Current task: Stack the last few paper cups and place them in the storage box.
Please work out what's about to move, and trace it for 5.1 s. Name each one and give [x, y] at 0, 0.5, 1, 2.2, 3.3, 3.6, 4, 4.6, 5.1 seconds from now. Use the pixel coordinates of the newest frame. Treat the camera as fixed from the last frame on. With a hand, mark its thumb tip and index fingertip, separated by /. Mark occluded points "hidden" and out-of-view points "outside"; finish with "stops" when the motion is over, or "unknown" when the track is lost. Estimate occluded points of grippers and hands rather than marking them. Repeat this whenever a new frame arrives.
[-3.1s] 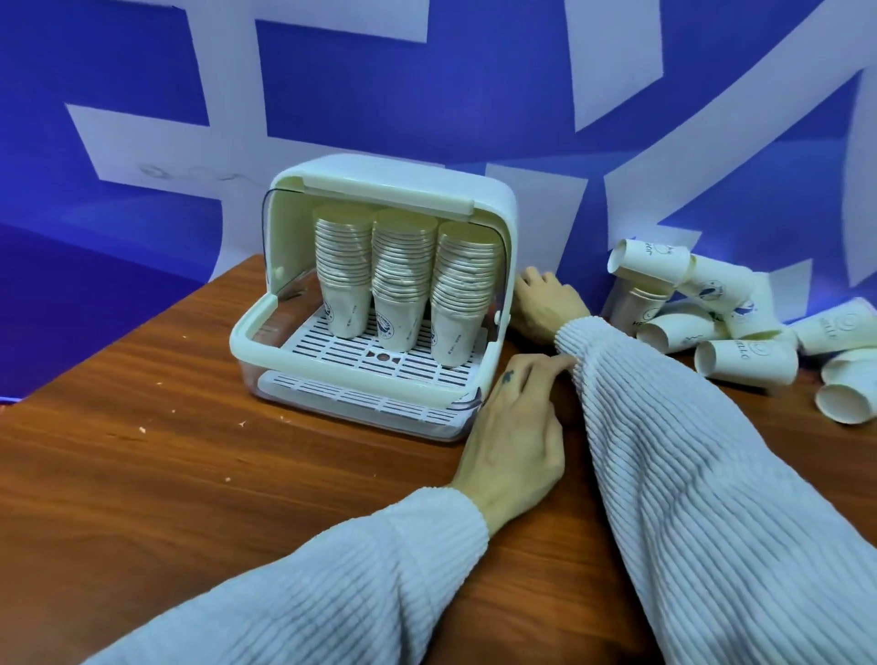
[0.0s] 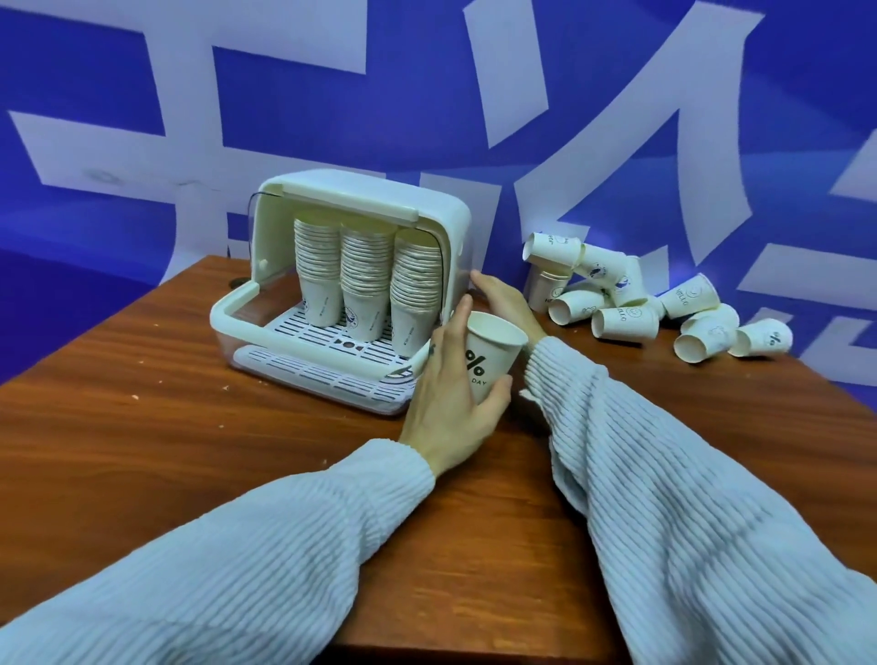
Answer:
white paper cup with percent sign: hidden [528, 272] [435, 104] [369, 154] [364, 74] [332, 132] [278, 213] [339, 259] [341, 313]
white paper cup with percent sign: hidden hidden hidden hidden [453, 130] [457, 131] [360, 300] [354, 322] [353, 336]

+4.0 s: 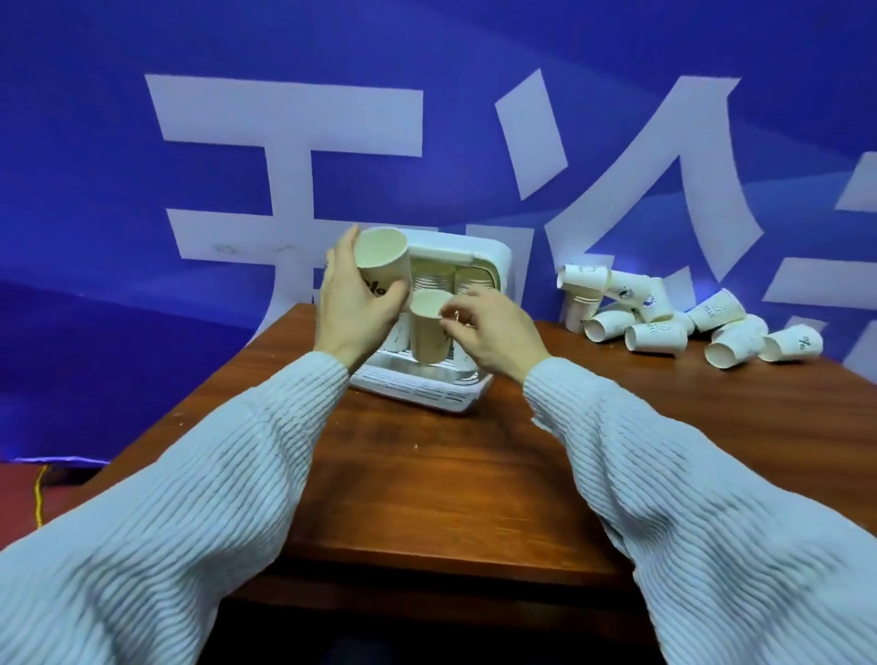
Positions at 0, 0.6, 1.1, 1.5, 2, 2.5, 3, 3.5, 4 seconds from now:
white paper cup with percent sign: [384, 263] [416, 294] [417, 336] [417, 335] [425, 333] [433, 330] stops
white paper cup with percent sign: [430, 325] [421, 344] [426, 353] stops
white paper cup with black lettering: [582, 278] [582, 278] [582, 278] [582, 278] [582, 278] [582, 278] [588, 277] [573, 343] [565, 359]
left hand: [403, 282]/[360, 226] [429, 311]/[395, 262] [437, 336]/[400, 320] [443, 346]/[394, 315] [483, 337]/[459, 302] [579, 364]/[580, 339] [577, 370]/[577, 341] [597, 364]/[528, 308] [582, 372]/[546, 324]
right hand: [441, 316]/[439, 311] [451, 344]/[433, 331] [453, 352]/[447, 349] [450, 372]/[448, 372] [486, 351]/[480, 348] [580, 298]/[578, 279] [568, 286]/[558, 251] [599, 317]/[594, 315] [616, 300]/[612, 275]

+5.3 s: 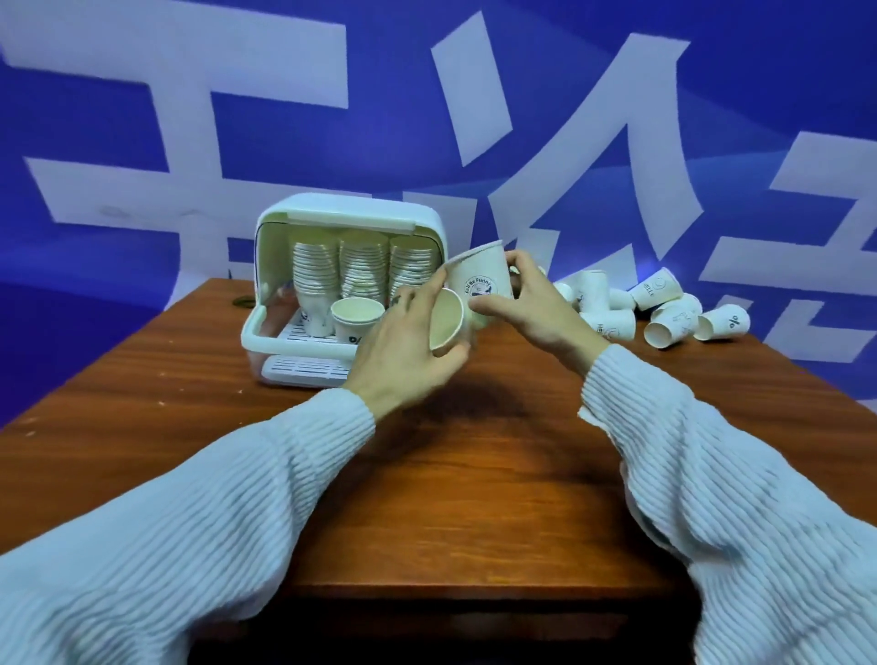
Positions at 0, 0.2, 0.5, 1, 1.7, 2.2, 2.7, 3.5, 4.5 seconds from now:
white paper cup with black lettering: [447, 319] [364, 302] [283, 284] [311, 256] [349, 308] stops
white paper cup with blue logo: [481, 281] [421, 270] [352, 274] [344, 314] hidden hidden hidden hidden hidden
white paper cup with smiley print: [608, 325] [608, 325] [608, 325] [608, 325] [608, 325] [529, 366] [524, 348] [535, 367] [308, 276]
white paper cup with Dear cartoon print: hidden hidden hidden hidden hidden hidden [549, 345] [547, 360] [403, 260]
left hand: [470, 339]/[439, 268] [385, 313]/[334, 244] [309, 288]/[255, 256] [331, 261]/[290, 225] [436, 317]/[420, 284] [538, 404]/[563, 336] [537, 377]/[530, 319] [558, 384]/[542, 319] [346, 270]/[279, 234]
right hand: [467, 304]/[487, 265] [410, 290]/[438, 224] [347, 292]/[367, 268] [328, 321]/[358, 306] [486, 317]/[495, 296] [550, 362]/[567, 334] [541, 345]/[542, 322] [537, 346]/[529, 340] [411, 261]/[435, 229]

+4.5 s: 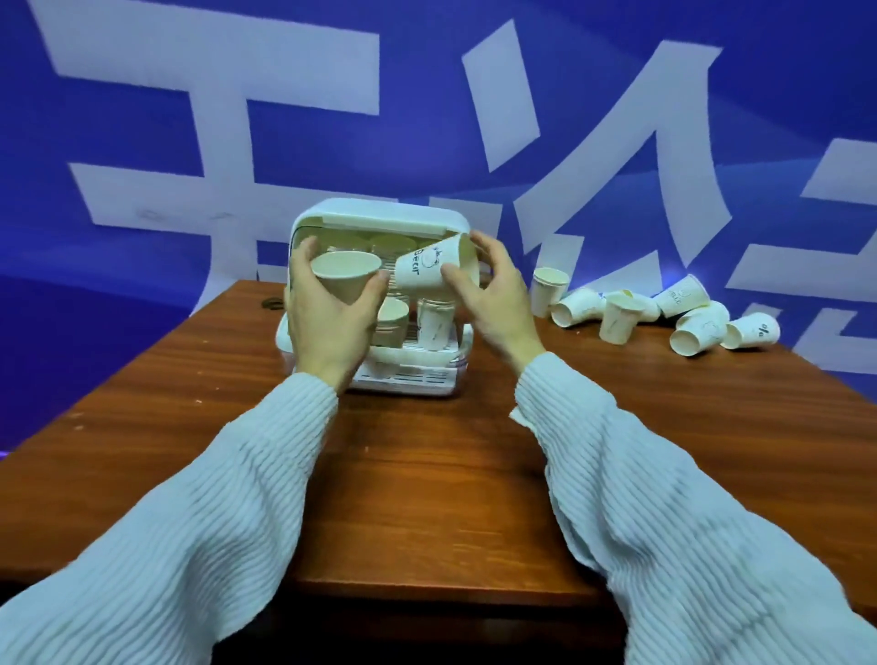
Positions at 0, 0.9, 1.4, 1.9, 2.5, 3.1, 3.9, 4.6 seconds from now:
white paper cup with smiley print: [345, 278] [388, 286] [375, 309] [375, 309] [375, 309] [375, 309] [375, 309] hidden
white paper cup with small text: [621, 318] [621, 318] [621, 318] [616, 322] [554, 337] [555, 354] [522, 319] [292, 261]
white paper cup with faint print: [577, 307] [577, 307] [577, 307] [577, 307] [577, 307] [571, 305] [576, 313] [370, 307]
left hand: [384, 273]/[318, 237] [401, 294]/[401, 271] unknown
right hand: [446, 265]/[468, 233] [378, 341]/[392, 297] unknown

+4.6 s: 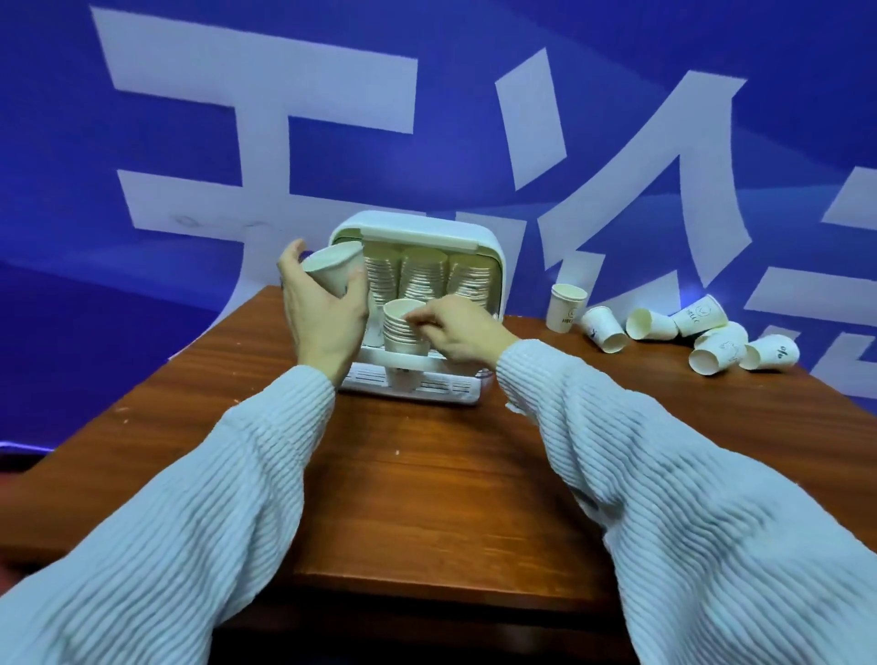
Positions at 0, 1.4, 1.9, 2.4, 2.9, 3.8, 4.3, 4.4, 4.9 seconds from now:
white paper cup with small text: [336, 270] [398, 302] stops
white paper cup with blue logo: [603, 329] [603, 329] [603, 329] [603, 329] [603, 329] [546, 344] [554, 356] [552, 353] [534, 317]
white paper cup with thick rim and lettering: [565, 307] [565, 307] [565, 307] [565, 307] [565, 307] [565, 307] [566, 301] [561, 301] [575, 289]
left hand: [360, 267]/[303, 243] [414, 312]/[382, 285] [416, 311]/[380, 282] [473, 304]/[467, 280] [590, 372]/[590, 352] [571, 356]/[526, 319] [579, 365]/[537, 325] [577, 362]/[533, 322] [561, 320]/[513, 286]
right hand: [422, 327]/[404, 321] [421, 343]/[440, 285] [424, 340]/[449, 276] [497, 314]/[495, 290] [600, 351]/[605, 335] [585, 327]/[571, 344] [560, 321]/[553, 315] [570, 317]/[564, 315] [596, 287]/[593, 283]

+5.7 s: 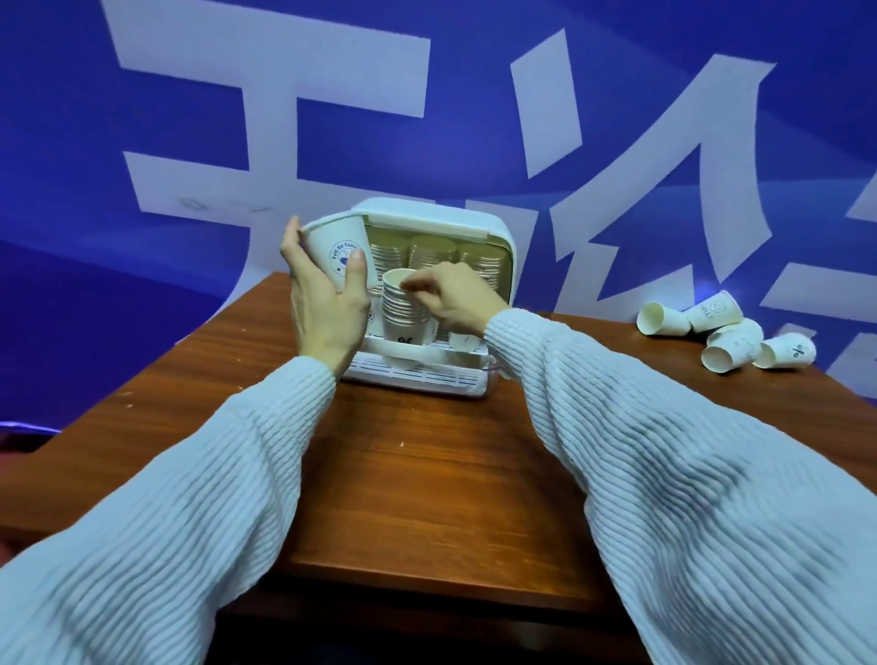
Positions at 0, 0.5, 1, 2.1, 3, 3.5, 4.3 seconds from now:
white paper cup with blue logo: [340, 252] [401, 236] [412, 286] hidden hidden hidden [419, 280]
white paper cup with thin black print: [730, 351] [730, 351] [730, 351] [730, 351] [642, 360] [630, 351] [616, 335]
plain white paper cup: [663, 319] [663, 319] [663, 319] [663, 319] [663, 319] [660, 318] [670, 339]
left hand: [357, 250]/[294, 218] [414, 250]/[381, 205] [424, 301]/[392, 260] [699, 379]/[697, 355] [685, 382]/[656, 340] [660, 358]/[619, 321] [660, 351]/[614, 320]
right hand: [412, 292]/[401, 285] [398, 306]/[423, 279] [418, 325]/[446, 260] [718, 374]/[734, 357] [681, 357]/[675, 350] [645, 330]/[653, 317] [703, 352]/[692, 340]

